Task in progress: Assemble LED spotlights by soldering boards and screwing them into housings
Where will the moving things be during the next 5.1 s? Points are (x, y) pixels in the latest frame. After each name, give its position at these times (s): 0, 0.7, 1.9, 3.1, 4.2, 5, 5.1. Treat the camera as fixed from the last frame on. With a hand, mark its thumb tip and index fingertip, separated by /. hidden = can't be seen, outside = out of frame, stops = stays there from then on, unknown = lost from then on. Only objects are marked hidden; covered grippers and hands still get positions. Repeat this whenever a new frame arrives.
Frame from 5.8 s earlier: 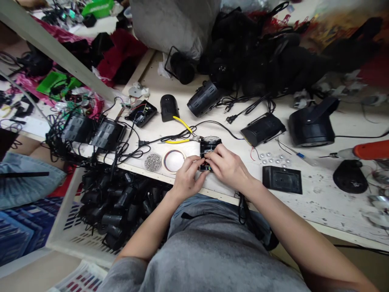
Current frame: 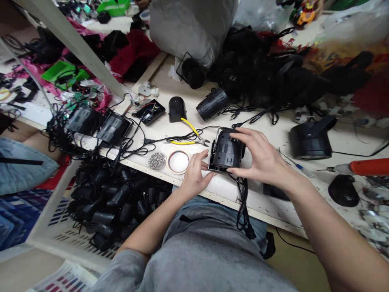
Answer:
black spotlight housing half with LED board and cord: (214, 157) (214, 155) (213, 156) (222, 159) (217, 167) (231, 181) (239, 186)
black housing cover with bracket: (227, 150) (223, 154) (223, 155) (231, 158) (225, 165) (232, 191) (241, 196)
left hand: (214, 171)/(208, 151) (214, 171)/(208, 149) (215, 168)/(205, 142) (229, 166)/(223, 156) (230, 171)/(221, 159) (238, 200)/(229, 162) (241, 203)/(233, 164)
right hand: (227, 168)/(228, 135) (221, 171)/(221, 143) (222, 173)/(215, 148) (221, 176)/(230, 155) (242, 186)/(243, 191) (264, 206)/(261, 190) (248, 200)/(255, 169)

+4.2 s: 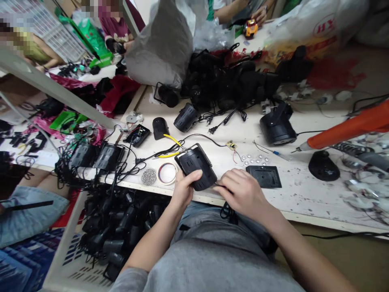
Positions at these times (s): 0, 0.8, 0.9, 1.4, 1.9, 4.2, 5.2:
black spotlight housing half with LED board and cord: (193, 170) (208, 180) (211, 182) (216, 180) (209, 181) (89, 153) (87, 152)
black housing cover with bracket: (196, 167) (208, 188) (211, 190) (214, 187) (209, 181) (88, 150) (87, 148)
black cylindrical spotlight with power cord: (187, 118) (187, 118) (187, 118) (187, 118) (187, 118) (187, 118) (182, 90)
left hand: (203, 172)/(198, 163) (216, 195)/(204, 164) (218, 198)/(206, 165) (217, 201)/(206, 162) (224, 197)/(208, 167) (85, 144)/(79, 152) (189, 100)/(178, 80)
right hand: (217, 182)/(220, 187) (226, 195)/(221, 181) (216, 193)/(217, 165) (211, 182)/(215, 158) (208, 176)/(204, 160) (209, 192)/(210, 194) (225, 196)/(223, 199)

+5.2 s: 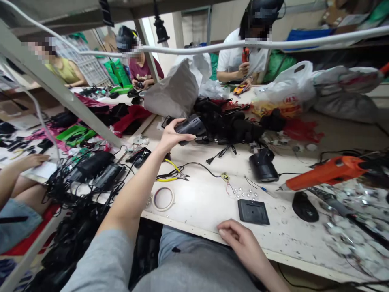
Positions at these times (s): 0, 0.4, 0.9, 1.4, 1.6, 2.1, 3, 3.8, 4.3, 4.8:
black cylindrical spotlight with power cord: (190, 129) (191, 157) (178, 183) (174, 181) (166, 181) (213, 203) (215, 218) (217, 220) (219, 212) (218, 210)
orange electric screwdriver: (325, 173) (325, 173) (325, 173) (325, 173) (325, 173) (325, 173) (325, 173) (325, 173) (325, 173) (335, 173)
left hand: (195, 137)/(188, 121) (193, 166)/(190, 149) (177, 194)/(174, 171) (173, 199)/(172, 168) (155, 182)/(164, 158) (214, 192)/(212, 181) (214, 206)/(211, 196) (217, 217)/(203, 181) (220, 204)/(208, 184) (222, 202)/(212, 185)
right hand: (219, 230)/(217, 233) (244, 183)/(240, 184) (223, 156)/(215, 151) (228, 154)/(219, 152) (236, 211)/(236, 219) (239, 265)/(235, 267) (221, 214)/(220, 209) (216, 232)/(226, 209) (217, 214)/(227, 196) (301, 189)/(309, 170)

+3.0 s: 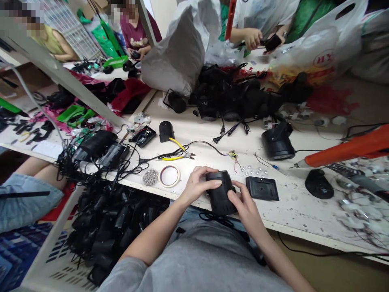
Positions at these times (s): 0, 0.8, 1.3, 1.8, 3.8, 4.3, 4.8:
black cylindrical spotlight with power cord: (221, 193) (223, 195) (225, 188) (224, 186) (236, 184) (236, 184) (232, 186)
orange electric screwdriver: (351, 147) (351, 147) (351, 147) (383, 141) (329, 186) (291, 170) (280, 170)
left hand: (221, 182)/(218, 173) (225, 192)/(209, 158) (227, 180)/(214, 161) (229, 178)/(219, 162) (240, 193)/(231, 179) (237, 193)/(230, 180) (239, 197)/(232, 178)
right hand: (228, 190)/(226, 185) (223, 206)/(233, 185) (223, 189)/(234, 173) (329, 162)/(341, 141) (351, 192)/(281, 164) (320, 195)/(256, 161) (300, 188)/(248, 160)

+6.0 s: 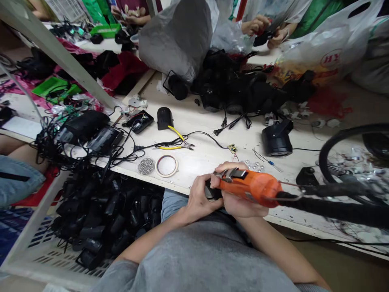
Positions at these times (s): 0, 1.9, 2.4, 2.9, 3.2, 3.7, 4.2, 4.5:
black cylindrical spotlight with power cord: (213, 190) (218, 173) (216, 176) (214, 178) (215, 177) stops
left hand: (219, 198)/(213, 181) (220, 195)/(208, 167) (211, 197)/(210, 155) (208, 194)/(213, 157) (207, 193)/(213, 157) (207, 194)/(213, 157) (208, 195)/(213, 156) (209, 193)/(212, 153)

